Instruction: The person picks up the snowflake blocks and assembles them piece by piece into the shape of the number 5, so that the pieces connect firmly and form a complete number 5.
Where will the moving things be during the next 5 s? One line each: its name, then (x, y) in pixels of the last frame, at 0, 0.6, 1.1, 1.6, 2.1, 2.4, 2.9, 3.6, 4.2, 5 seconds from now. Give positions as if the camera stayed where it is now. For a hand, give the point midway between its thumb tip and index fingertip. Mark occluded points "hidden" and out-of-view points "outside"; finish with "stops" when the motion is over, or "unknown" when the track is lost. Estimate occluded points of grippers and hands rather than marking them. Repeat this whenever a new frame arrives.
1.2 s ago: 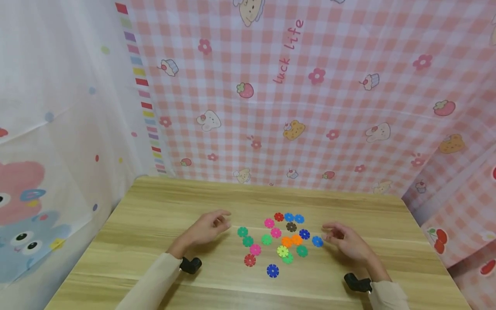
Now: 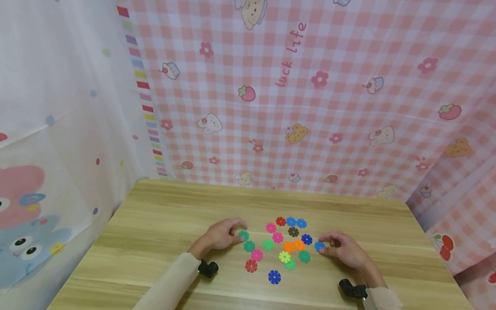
green snowflake block: (243, 235) (242, 234) (242, 231) (246, 224) (258, 224) (262, 226) (265, 229) (267, 234) stops
light blue snowflake block: (320, 247) (321, 246) (323, 245) (316, 235) (287, 228) (280, 227) (277, 231) (274, 234) stops
left hand: (245, 230) (242, 231) (243, 226) (247, 220) (256, 220) (259, 222) (261, 226) (264, 230) stops
right hand: (314, 241) (316, 242) (319, 240) (312, 228) (286, 223) (279, 221) (276, 223) (273, 226) stops

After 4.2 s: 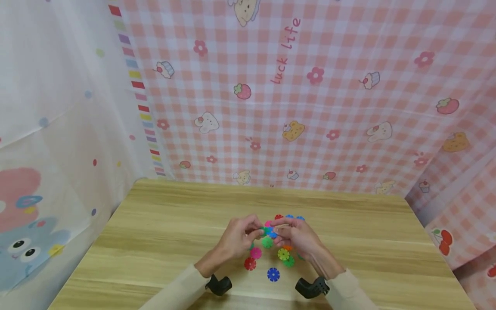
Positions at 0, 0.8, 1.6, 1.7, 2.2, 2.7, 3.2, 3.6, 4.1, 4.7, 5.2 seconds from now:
light blue snowflake block: (272, 232) (273, 233) (273, 228) (272, 229) (273, 229) (274, 232) (273, 233) (274, 233) (271, 240) (262, 238) (258, 234)
right hand: (269, 224) (270, 225) (271, 221) (271, 222) (271, 223) (273, 224) (272, 224) (272, 225) (268, 226) (289, 221) (300, 217)

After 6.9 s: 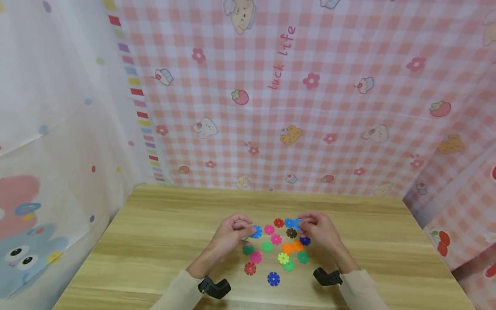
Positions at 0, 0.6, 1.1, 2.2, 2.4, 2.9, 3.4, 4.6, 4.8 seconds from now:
light blue snowflake block: (257, 232) (262, 230) (263, 230) (267, 240) (268, 242) (267, 238) (267, 238) (266, 234) (266, 234)
light blue snowflake block: (298, 225) (277, 226) (273, 230) (276, 239) (277, 241) (278, 238) (276, 236) (275, 232) (274, 232)
left hand: (253, 223) (258, 220) (260, 221) (267, 232) (267, 234) (267, 230) stops
right hand: (295, 218) (276, 219) (273, 221) (272, 228) stops

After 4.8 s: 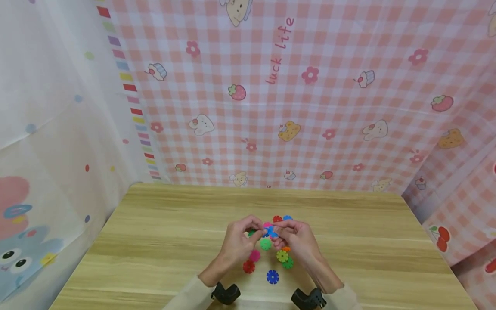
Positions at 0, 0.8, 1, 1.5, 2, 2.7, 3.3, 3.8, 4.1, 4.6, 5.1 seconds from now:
green snowflake block: (252, 233) hidden hidden hidden (240, 244) (242, 244) (241, 240) hidden hidden hidden hidden
light blue snowflake block: (264, 232) (262, 234) (258, 233) (253, 233) (249, 237) (247, 235) (247, 233) (253, 232) (255, 234) (258, 238) (258, 239)
light blue snowflake block: (273, 232) (270, 231) (265, 230) (259, 226) (254, 229) (252, 225) (252, 225) (252, 225) (254, 225) (257, 227) (258, 228)
dark blue snowflake block: hidden hidden hidden (304, 237) (304, 237) (306, 236) (306, 232) (288, 220) (279, 216) (276, 219) (274, 224)
left hand: (265, 227) (262, 226) (258, 224) (253, 219) (251, 220) (248, 217) (251, 219) (258, 219) (260, 219) (264, 222) (264, 223)
right hand: (271, 225) (275, 221) (283, 219) (299, 225) (302, 232) (301, 233) (303, 228) (287, 215) (279, 210) (276, 213) (273, 217)

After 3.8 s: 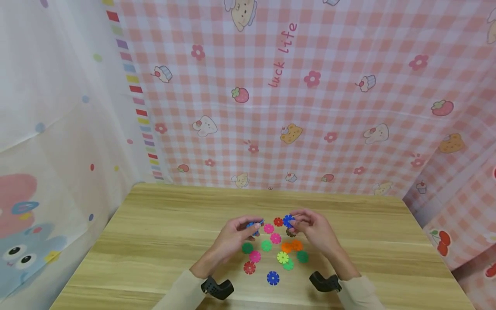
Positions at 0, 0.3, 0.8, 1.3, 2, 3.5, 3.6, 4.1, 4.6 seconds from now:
dark blue snowflake block: (289, 221) (280, 217) (278, 220) (276, 225) (274, 228) (266, 226) stops
right hand: (289, 216) (281, 212) (277, 214) (274, 218) (273, 221) (290, 213) (294, 213) (291, 224) (288, 228)

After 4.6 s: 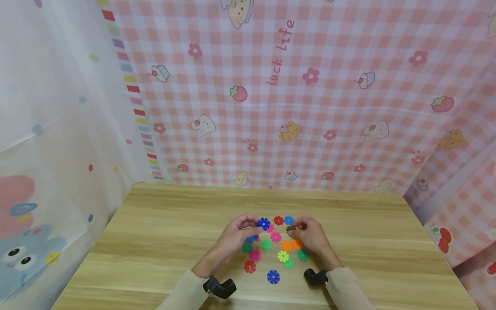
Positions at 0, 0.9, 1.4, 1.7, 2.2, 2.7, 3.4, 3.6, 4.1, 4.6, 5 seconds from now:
light blue snowflake block: (251, 239) hidden hidden (248, 233) (248, 233) hidden hidden hidden hidden (251, 250) (248, 249)
light blue snowflake block: hidden hidden (256, 228) (256, 229) (255, 230) (256, 229) (255, 229) (255, 229) (256, 234) (256, 244) (253, 243)
dark blue snowflake block: (263, 224) (266, 224) (266, 226) (266, 227) (266, 228) (265, 226) (264, 227) (264, 227) (265, 230) (262, 235) (257, 234)
brown snowflake block: (291, 228) (280, 221) (276, 222) (275, 223) (274, 223) (272, 222) (271, 221) (270, 222) (270, 223) (267, 228) (263, 225)
right hand: (288, 226) (279, 214) (275, 215) (274, 216) (273, 218) (271, 217) (270, 216) (270, 217) (270, 217) (269, 219) (277, 218)

